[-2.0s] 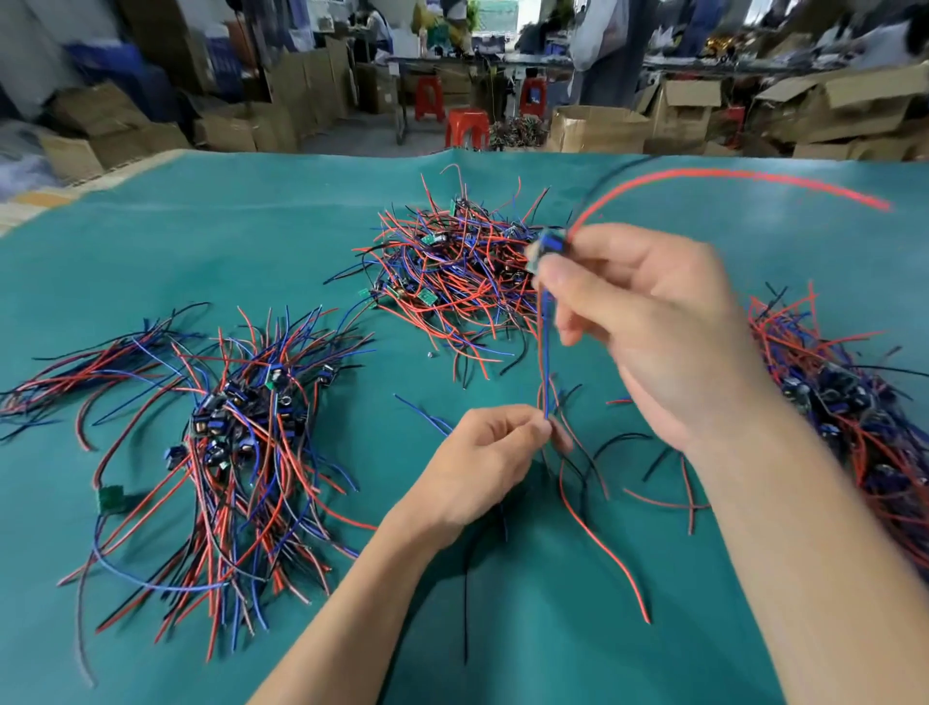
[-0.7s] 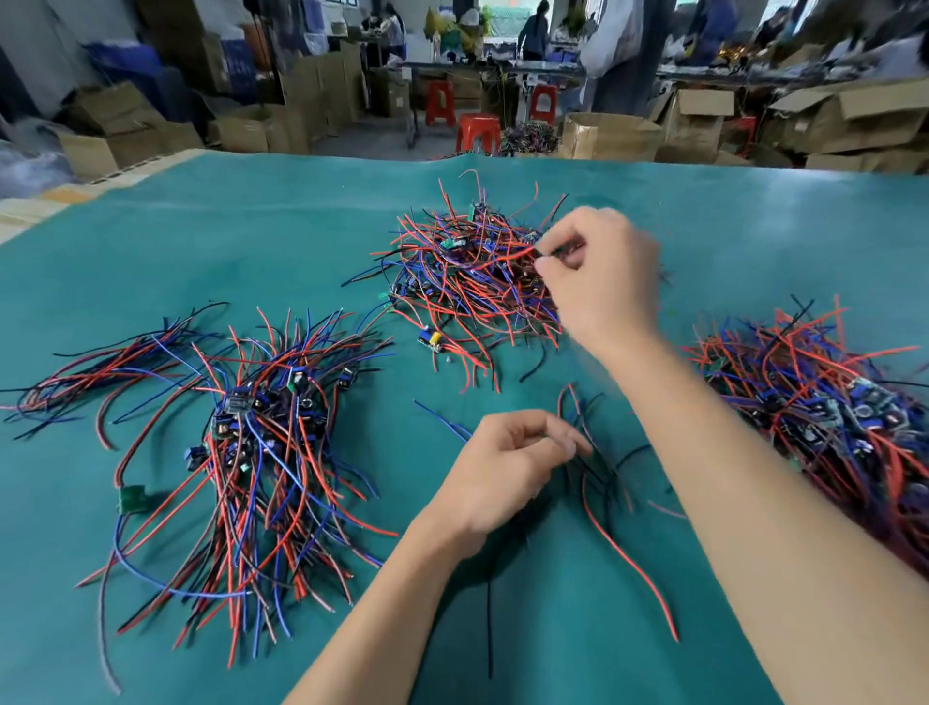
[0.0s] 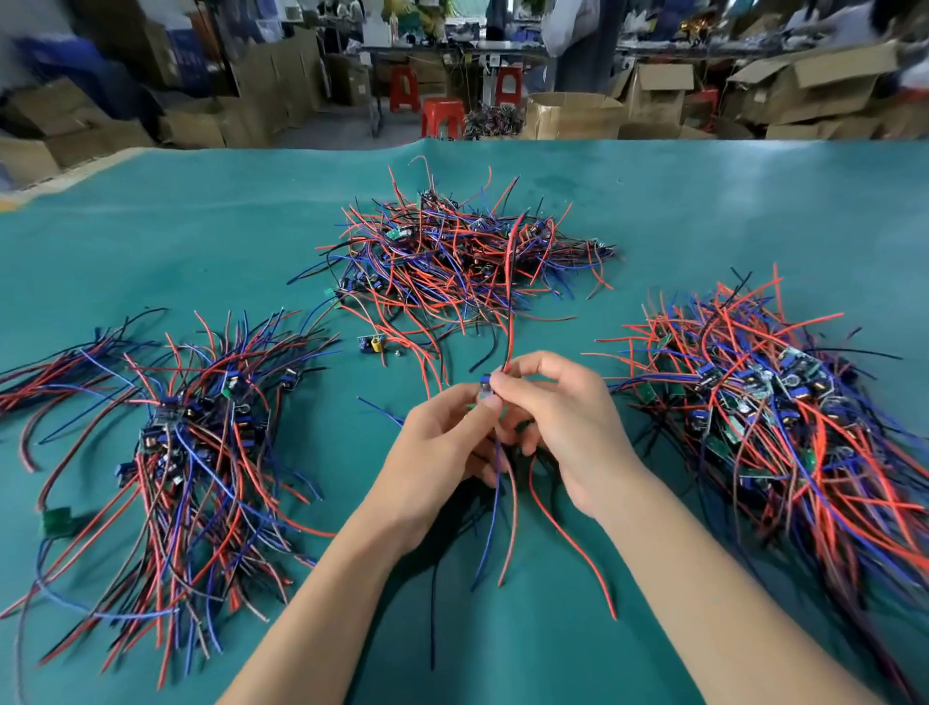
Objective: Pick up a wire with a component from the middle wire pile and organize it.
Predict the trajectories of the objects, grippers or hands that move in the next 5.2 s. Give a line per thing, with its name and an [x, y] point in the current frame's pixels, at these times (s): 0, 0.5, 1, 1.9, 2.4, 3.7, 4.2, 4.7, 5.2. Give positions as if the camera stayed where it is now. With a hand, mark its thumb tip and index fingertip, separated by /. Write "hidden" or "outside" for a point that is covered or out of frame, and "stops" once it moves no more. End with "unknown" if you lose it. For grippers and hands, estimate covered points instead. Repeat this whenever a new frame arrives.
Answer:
small circuit board with red, black and blue wires: [488, 390] [505, 412] [520, 423] [502, 395] [499, 392] [178, 336] hidden hidden hidden
yellow-trimmed circuit board with red wires: [372, 345] [372, 345] [372, 345] [372, 345] [372, 345] hidden [420, 291] [514, 392] [488, 396]
left hand: [498, 400]/[512, 419] [506, 425]/[530, 421] [519, 436]/[546, 432] [498, 413]/[512, 429] [498, 408]/[493, 437] [498, 471]/[503, 441] [509, 456]/[531, 460] [505, 399]/[522, 433] [502, 408]/[504, 413]
right hand: [492, 379]/[500, 386] [528, 360]/[530, 370] [604, 330]/[609, 335] [645, 326]/[611, 338] [495, 394]/[499, 391] [171, 278]/[242, 315] [419, 301]/[412, 287] [513, 383]/[515, 370] [523, 422]/[494, 376]

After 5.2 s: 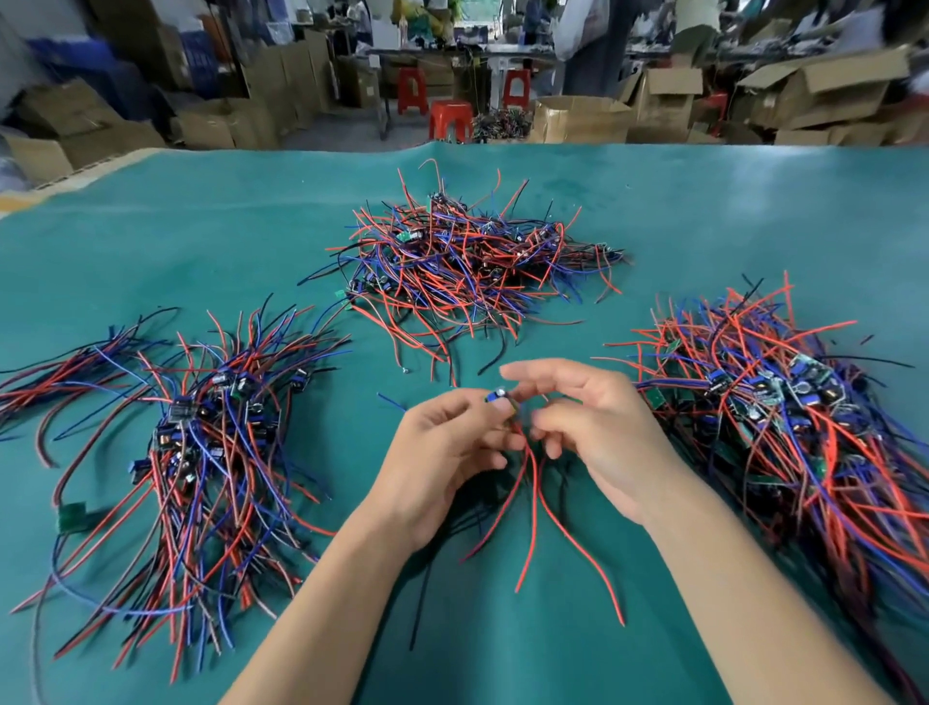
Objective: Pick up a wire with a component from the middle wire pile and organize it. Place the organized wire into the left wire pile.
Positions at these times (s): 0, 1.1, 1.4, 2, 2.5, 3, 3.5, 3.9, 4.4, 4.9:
yellow-trimmed circuit board with red wires: [499, 398] [528, 415] [504, 389] [661, 346] [726, 352] [781, 358] stops
small circuit board with red, black and blue wires: hidden hidden hidden hidden hidden [477, 330] [471, 429] [473, 432] [512, 413] [521, 406]
small circuit board with red, black and blue wires: hidden hidden hidden hidden hidden hidden [462, 368] [462, 372] [492, 363] [514, 373]
left hand: [513, 411]/[514, 415] [531, 429]/[518, 437] [506, 400]/[508, 403] [466, 393]/[476, 394] [454, 407]/[468, 401] [453, 409]/[467, 401] [447, 366]/[472, 390] [470, 403]/[464, 383] [499, 425]/[538, 399] [494, 425]/[526, 425]
right hand: [532, 425]/[504, 378] [593, 349]/[593, 367] [686, 338]/[623, 347] [657, 316]/[648, 316] [631, 317]/[632, 324] [473, 316]/[455, 313] [498, 440]/[468, 437] [484, 472]/[465, 470] [516, 376]/[537, 366] [539, 380]/[533, 368]

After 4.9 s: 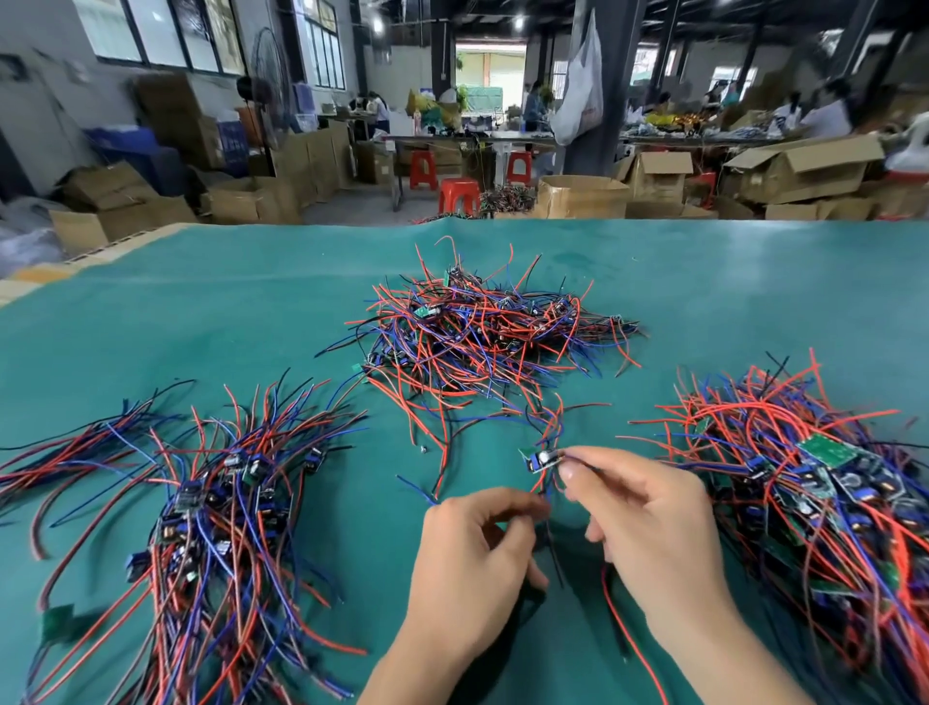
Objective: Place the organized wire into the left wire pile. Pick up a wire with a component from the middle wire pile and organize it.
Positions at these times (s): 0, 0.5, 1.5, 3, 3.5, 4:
small circuit board with red, black and blue wires: [549, 497] [521, 504] [535, 500] [537, 507] [559, 533] [532, 493]
small circuit board with red, black and blue wires: [541, 461] [518, 448] [547, 423] [615, 424] stops
left hand: [520, 518]/[555, 518] [525, 478]/[535, 501] [549, 505]/[553, 497] [565, 526]/[556, 523] [584, 553]/[567, 539] [558, 523]/[548, 488]
right hand: [567, 468]/[561, 456] [516, 514]/[528, 530] [544, 471]/[533, 458] [545, 477]/[555, 492] [684, 418]/[680, 445] [575, 454]/[559, 479]

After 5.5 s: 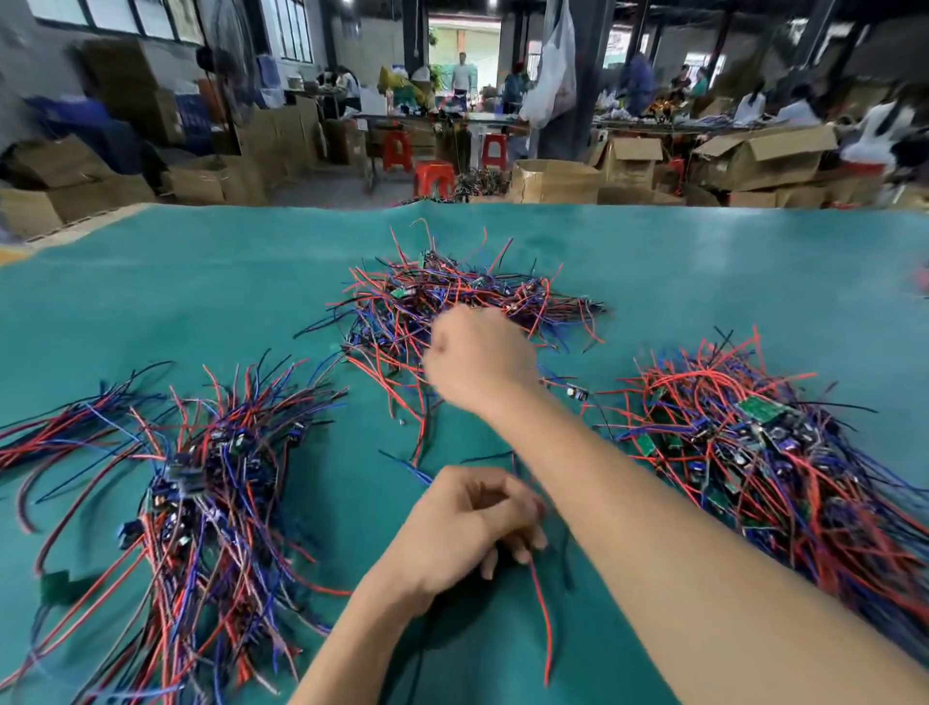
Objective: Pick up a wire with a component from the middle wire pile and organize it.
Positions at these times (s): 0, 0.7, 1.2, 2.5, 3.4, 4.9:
small circuit board with red, black and blue wires: [576, 394] [547, 451] [525, 472] [504, 446] [328, 286] [275, 463]
left hand: [533, 517]/[546, 531] [509, 447]/[530, 475] [534, 476]/[531, 512] [499, 457]/[533, 484] [505, 518]/[540, 501] [475, 432]/[509, 448]
right hand: [435, 351]/[441, 344] [528, 429]/[518, 415] [535, 430]/[543, 438] [495, 460]/[503, 442] [309, 265]/[321, 323] [521, 532]/[504, 556]

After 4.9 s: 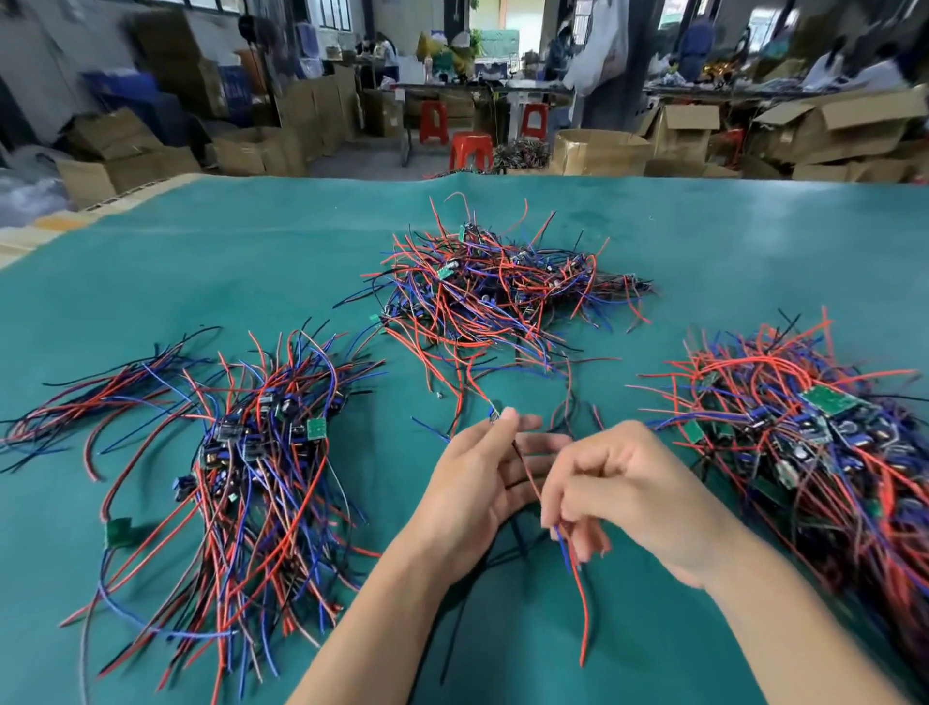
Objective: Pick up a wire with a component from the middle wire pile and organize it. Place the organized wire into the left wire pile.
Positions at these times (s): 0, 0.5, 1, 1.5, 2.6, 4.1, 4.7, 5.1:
small circuit board with red, black and blue wires: [501, 417] [555, 450] [562, 462] [579, 478] [641, 395] [264, 420] stops
small circuit board with red, black and blue wires: hidden hidden hidden hidden hidden [576, 344] [540, 424] [531, 414]
left hand: [515, 407]/[549, 426] [582, 470]/[571, 486] [586, 460]/[567, 490] [594, 473]/[578, 506] [584, 477]/[600, 507] [552, 465]/[565, 451] [543, 439]/[555, 444] [532, 430]/[547, 425]
right hand: [563, 510]/[545, 533] [552, 425]/[553, 425] [622, 391]/[625, 402] [704, 374]/[699, 393] [649, 384]/[654, 391] [562, 333]/[551, 320] [567, 448]/[579, 469] [566, 472]/[547, 455]

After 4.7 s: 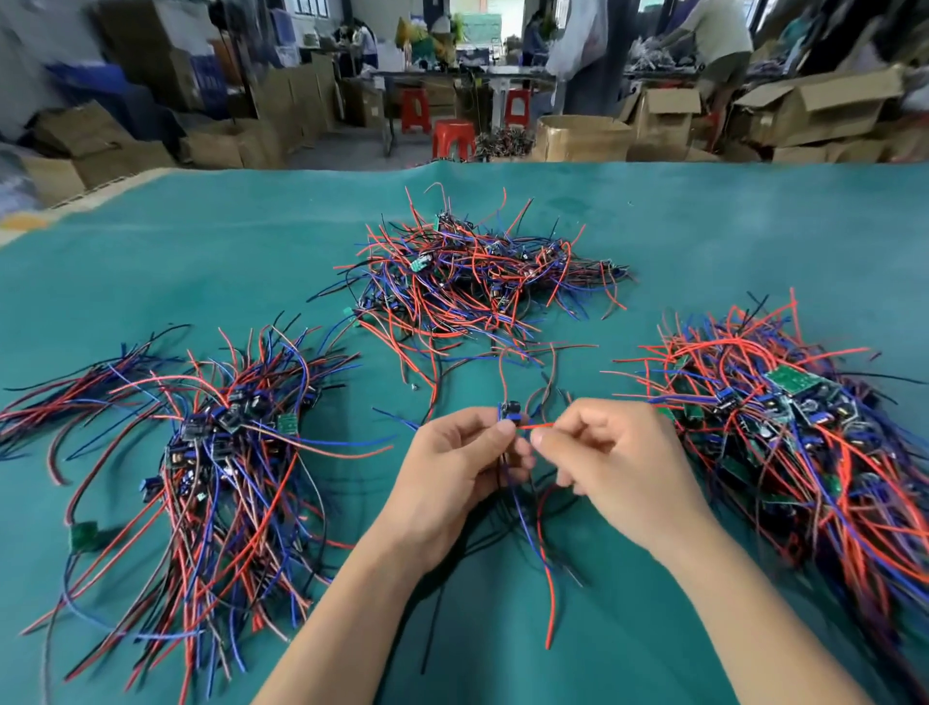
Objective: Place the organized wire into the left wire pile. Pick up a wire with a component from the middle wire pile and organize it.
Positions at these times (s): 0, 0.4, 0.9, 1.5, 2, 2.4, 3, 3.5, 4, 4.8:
small circuit board with red, black and blue wires: [509, 413] [500, 403] [550, 441] [516, 413] [525, 417] [528, 411] [557, 444] [569, 431] [576, 444] [550, 395]
left hand: [513, 428]/[524, 432] [502, 419]/[517, 413] [541, 450]/[555, 473] [514, 431]/[531, 442] [526, 443]/[531, 449] [516, 439]/[531, 437] [522, 441]/[535, 430] [499, 391]/[526, 406] [552, 453]/[564, 493] [532, 441]/[560, 468]
right hand: [535, 435]/[547, 456] [535, 459]/[514, 443] [549, 413]/[543, 418] [557, 439]/[542, 423] [523, 472]/[534, 448] [541, 446]/[549, 450] [549, 439]/[542, 427] [575, 416]/[572, 406] [620, 389]/[627, 386] [547, 413]/[533, 414]

